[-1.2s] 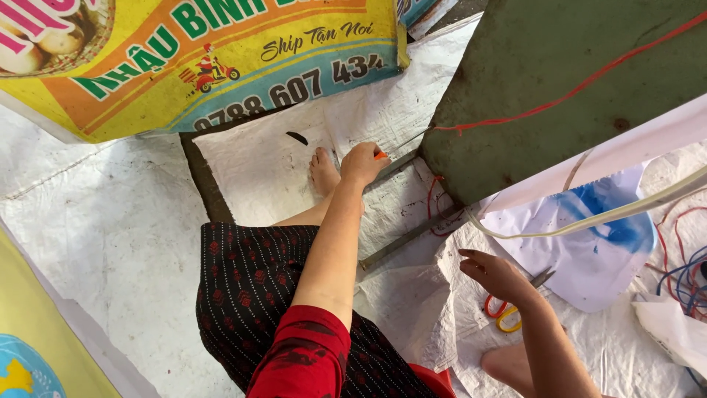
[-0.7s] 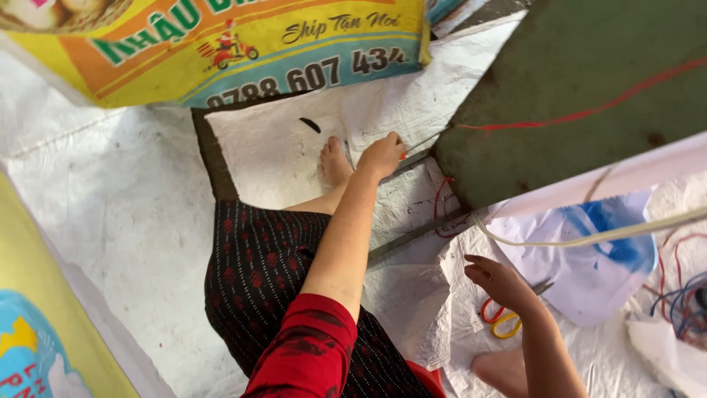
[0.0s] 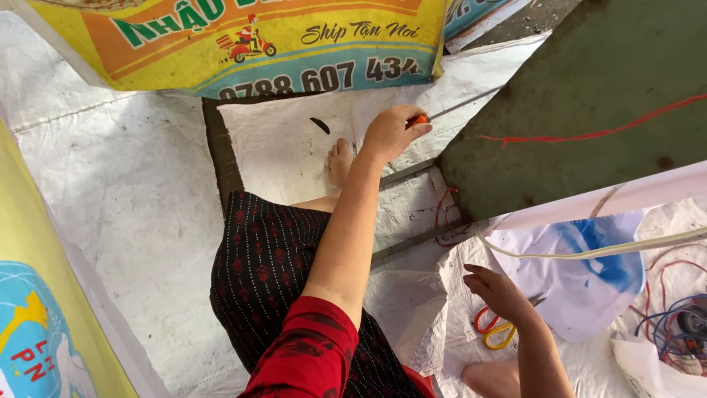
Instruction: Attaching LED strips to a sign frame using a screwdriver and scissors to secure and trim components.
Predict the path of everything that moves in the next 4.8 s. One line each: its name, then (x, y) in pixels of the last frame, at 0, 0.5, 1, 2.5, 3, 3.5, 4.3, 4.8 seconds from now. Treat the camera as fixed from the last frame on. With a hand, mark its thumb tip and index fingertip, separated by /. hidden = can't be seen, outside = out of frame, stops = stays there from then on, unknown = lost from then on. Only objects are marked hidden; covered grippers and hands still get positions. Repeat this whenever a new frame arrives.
orange-handled screwdriver: (441, 114) (438, 117) (438, 107) (435, 111) (435, 106) (434, 110) (446, 59) (462, 36)
left hand: (429, 127)/(424, 118) (430, 131)/(424, 124) (423, 118)/(416, 109) (420, 111)/(414, 107) (419, 112)/(412, 116) (407, 123)/(411, 104) (435, 76)/(429, 64) (436, 52)/(440, 23)

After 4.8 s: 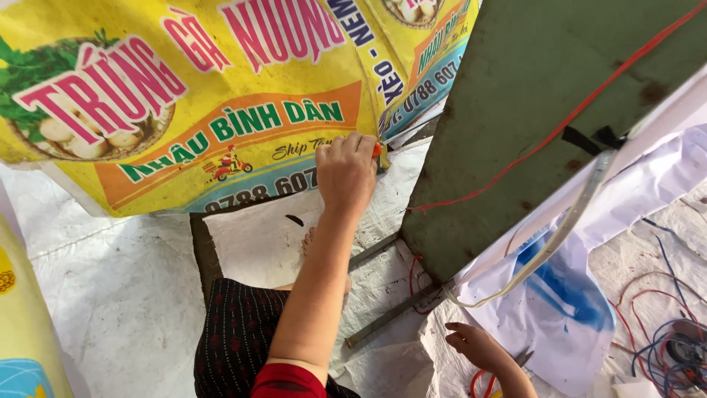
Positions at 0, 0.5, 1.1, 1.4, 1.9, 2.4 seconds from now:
orange-handled screwdriver: (388, 143) (399, 139) (403, 130) (394, 132) (396, 135) (395, 140)
left hand: (372, 155)/(369, 137) (374, 143)/(376, 136) (378, 129)/(378, 132) (384, 136)/(371, 136) (378, 136)/(376, 139) (378, 151)/(373, 143)
right hand: (449, 339)/(447, 330) (448, 328)/(442, 319) stops

